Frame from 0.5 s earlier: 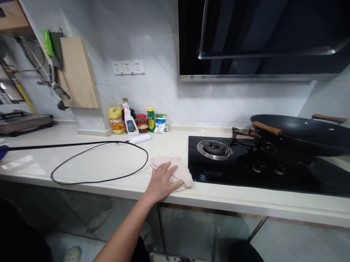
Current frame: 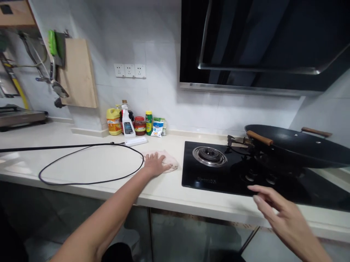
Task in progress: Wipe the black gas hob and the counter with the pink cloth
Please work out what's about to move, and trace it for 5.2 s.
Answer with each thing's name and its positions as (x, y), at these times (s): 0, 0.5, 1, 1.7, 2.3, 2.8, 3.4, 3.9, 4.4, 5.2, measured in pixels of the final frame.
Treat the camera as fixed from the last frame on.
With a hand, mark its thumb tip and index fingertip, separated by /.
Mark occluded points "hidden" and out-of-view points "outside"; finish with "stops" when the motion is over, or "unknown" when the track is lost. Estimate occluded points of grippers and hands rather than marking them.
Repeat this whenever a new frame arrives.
pink cloth: (163, 162) (171, 166) (147, 180) (169, 184) (159, 178) (160, 172) (161, 174) stops
left hand: (172, 165)/(164, 157) (181, 170)/(178, 163) (154, 185)/(153, 175) (177, 190)/(176, 176) (111, 156)/(115, 159) (134, 143)/(133, 141) (136, 148)/(137, 138) (134, 146)/(138, 146) (133, 150)/(136, 149) (120, 148)/(122, 144)

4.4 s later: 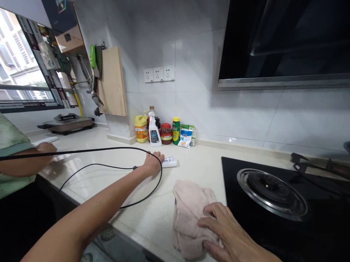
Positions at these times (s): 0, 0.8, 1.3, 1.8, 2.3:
left hand: (159, 163)/(162, 162) (145, 161)/(148, 155) (148, 169)/(151, 163) (150, 222)/(156, 222) (215, 250)/(209, 209)
right hand: (208, 245)/(199, 229) (208, 245)/(198, 229) (208, 245)/(200, 230) (208, 245)/(200, 233) (214, 231)/(205, 230)

